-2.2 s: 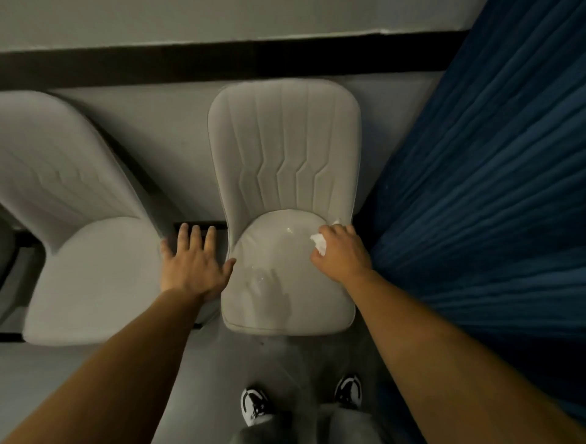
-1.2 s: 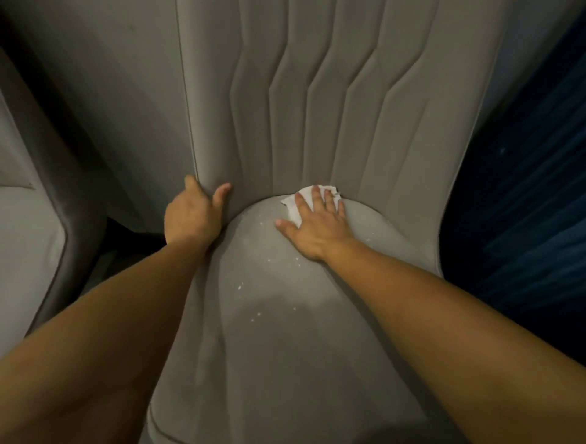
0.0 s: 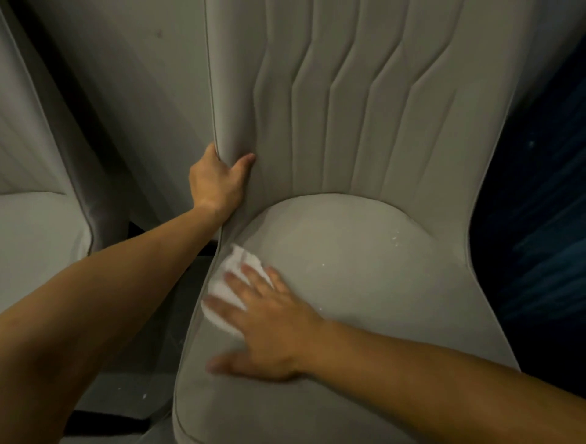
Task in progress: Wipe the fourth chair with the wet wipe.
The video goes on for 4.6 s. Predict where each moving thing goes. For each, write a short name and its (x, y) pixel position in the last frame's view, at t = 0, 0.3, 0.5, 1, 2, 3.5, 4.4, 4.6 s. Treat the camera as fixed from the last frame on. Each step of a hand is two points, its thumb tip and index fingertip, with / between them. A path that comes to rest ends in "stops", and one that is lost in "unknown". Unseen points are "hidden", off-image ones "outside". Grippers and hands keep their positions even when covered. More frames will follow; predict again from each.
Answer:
white wet wipe: (233, 286) (337, 213) (319, 219) (307, 292) (281, 355) (432, 270) (412, 245) (404, 236)
right hand: (210, 361)/(205, 289) (315, 242)/(318, 211) (280, 249)/(296, 218) (300, 345)/(288, 290) outside/(263, 357) (396, 302)/(408, 259) (377, 264)/(405, 233) (368, 257)/(394, 224)

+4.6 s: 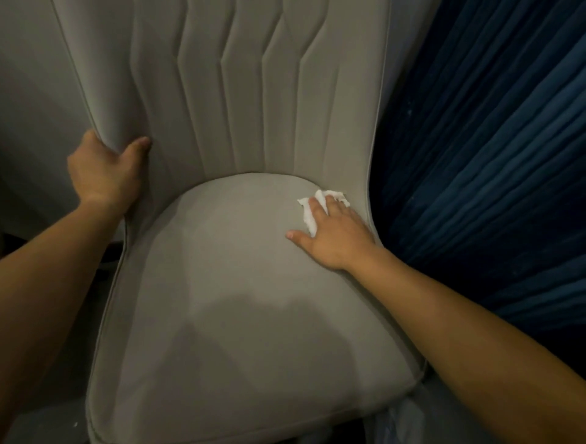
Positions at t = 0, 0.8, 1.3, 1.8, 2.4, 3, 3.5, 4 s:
white wet wipe: (320, 207) (225, 79) outside (69, 48) outside outside outside outside
left hand: (143, 135)/(113, 137) (146, 136)/(122, 145) (143, 134)/(121, 152) stops
right hand: (289, 231)/(311, 196) (230, 84)/(226, 67) outside (96, 99)/(51, 58) outside outside outside outside

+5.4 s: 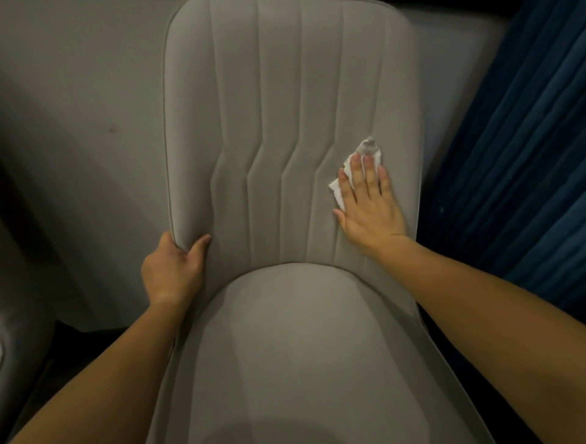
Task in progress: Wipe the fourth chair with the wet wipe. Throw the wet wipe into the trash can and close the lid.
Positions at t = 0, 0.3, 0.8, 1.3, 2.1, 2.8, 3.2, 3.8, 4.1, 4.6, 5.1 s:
white wet wipe: (355, 171) (339, 199) (314, 269) (311, 274) (324, 283) hidden hidden hidden hidden hidden hidden
left hand: (206, 236)/(184, 248) (207, 235)/(184, 243) (206, 252)/(176, 258) (230, 288)/(212, 296) (250, 320)/(245, 260) unknown
right hand: (335, 204)/(349, 163) (333, 233)/(332, 193) (320, 291)/(302, 262) (296, 289)/(299, 266) (319, 288)/(322, 277) unknown

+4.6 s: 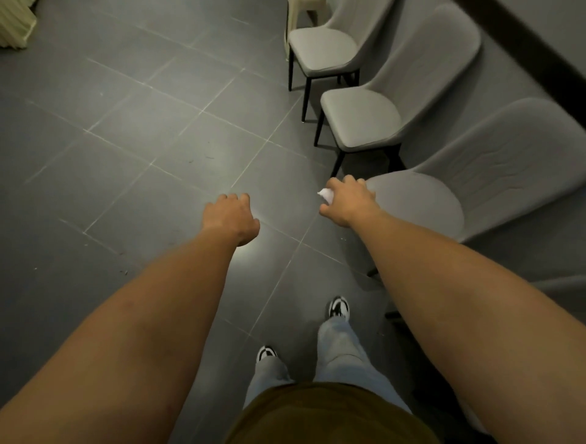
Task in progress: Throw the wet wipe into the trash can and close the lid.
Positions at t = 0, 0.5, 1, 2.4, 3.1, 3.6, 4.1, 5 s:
white wet wipe: (326, 195) (336, 144) (309, 105) outside outside outside outside outside
left hand: (255, 216)/(243, 203) (290, 158)/(275, 145) (258, 116)/(246, 110) outside outside outside outside outside
right hand: (322, 206)/(331, 189) (336, 155)/(338, 141) (309, 112)/(311, 103) outside outside outside outside outside

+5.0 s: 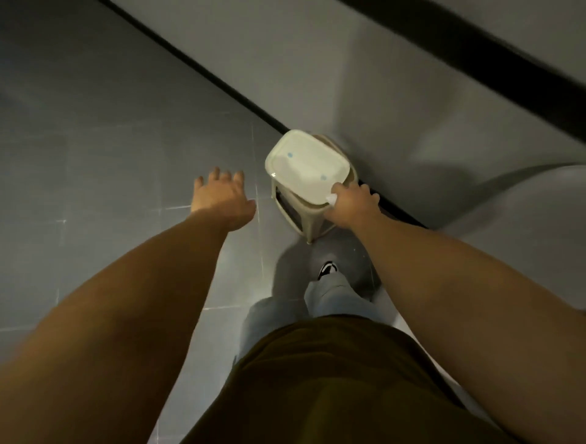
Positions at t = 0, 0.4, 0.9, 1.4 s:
white wet wipe: (331, 199) (337, 153) (340, 149) (330, 142)
left hand: (254, 197)/(239, 168) (284, 126)/(278, 101) (290, 109)/(298, 87) (275, 119)/(280, 96)
right hand: (325, 212)/(334, 197) (330, 163)/(343, 150) (328, 153)/(347, 147) (325, 147)/(337, 138)

